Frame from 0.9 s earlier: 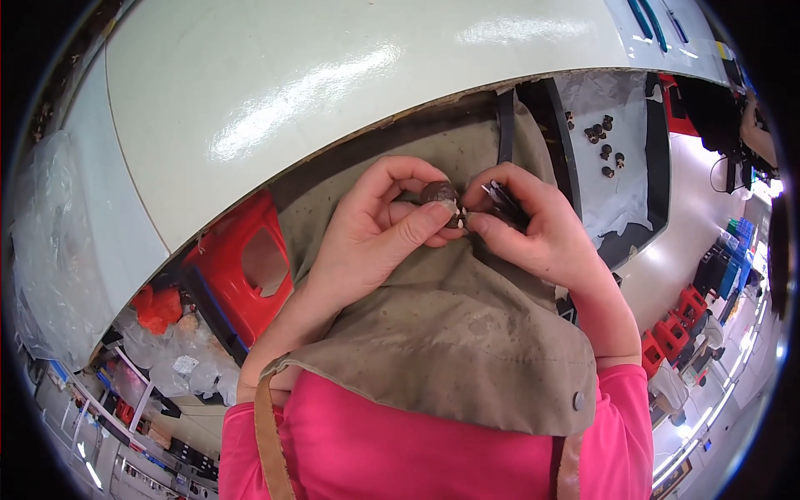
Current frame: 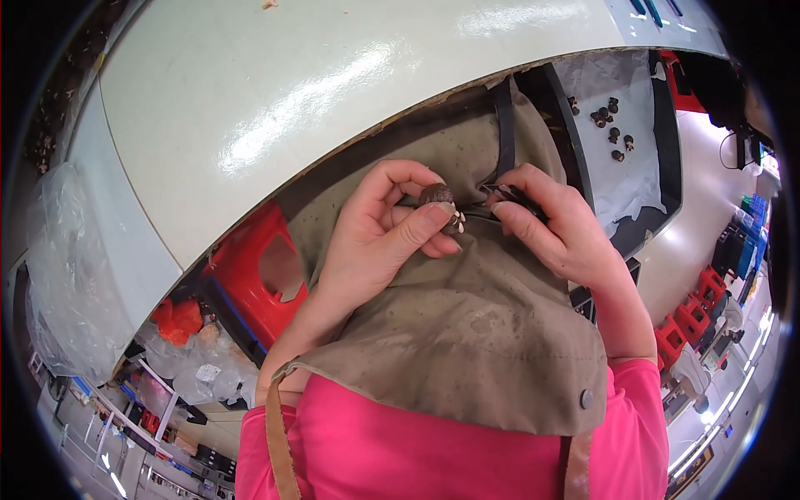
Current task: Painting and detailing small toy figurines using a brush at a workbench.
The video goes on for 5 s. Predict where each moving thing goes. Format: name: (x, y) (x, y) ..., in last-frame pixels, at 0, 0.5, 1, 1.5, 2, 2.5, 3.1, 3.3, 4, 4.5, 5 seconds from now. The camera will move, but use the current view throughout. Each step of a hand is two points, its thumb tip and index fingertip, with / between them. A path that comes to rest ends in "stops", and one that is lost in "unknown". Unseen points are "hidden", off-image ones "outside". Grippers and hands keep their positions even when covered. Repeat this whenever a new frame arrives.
small brown-haired toy figurine: (441, 206) (453, 209) (517, 213) outside hidden hidden hidden hidden outside outside outside
left hand: (437, 208)/(432, 177) (436, 196)/(448, 161) (525, 253)/(545, 168) unknown

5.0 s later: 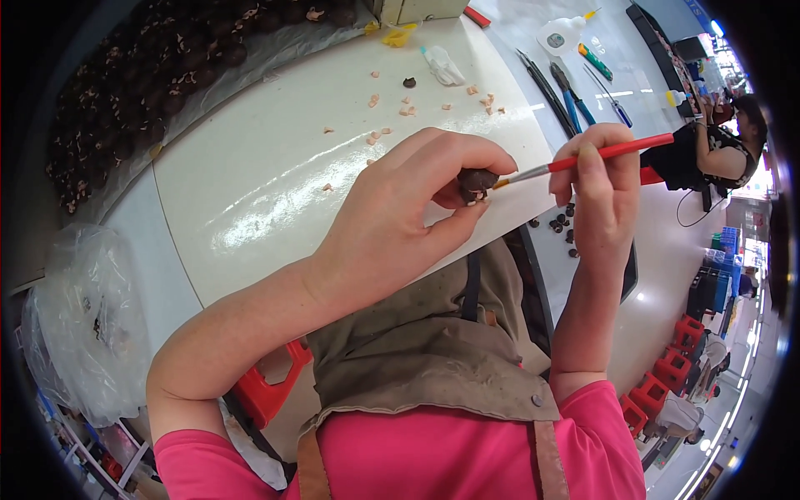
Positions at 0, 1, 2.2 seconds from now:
small brown-haired toy figurine: (475, 185) (471, 185) (465, 169)
red-handled paintbrush: (584, 159) (603, 186) (592, 174)
left hand: (472, 207)/(495, 169) (466, 202)/(496, 172) (479, 206)/(476, 140)
right hand: (587, 150)/(583, 143) (616, 172)/(608, 166) (604, 158)/(598, 154)

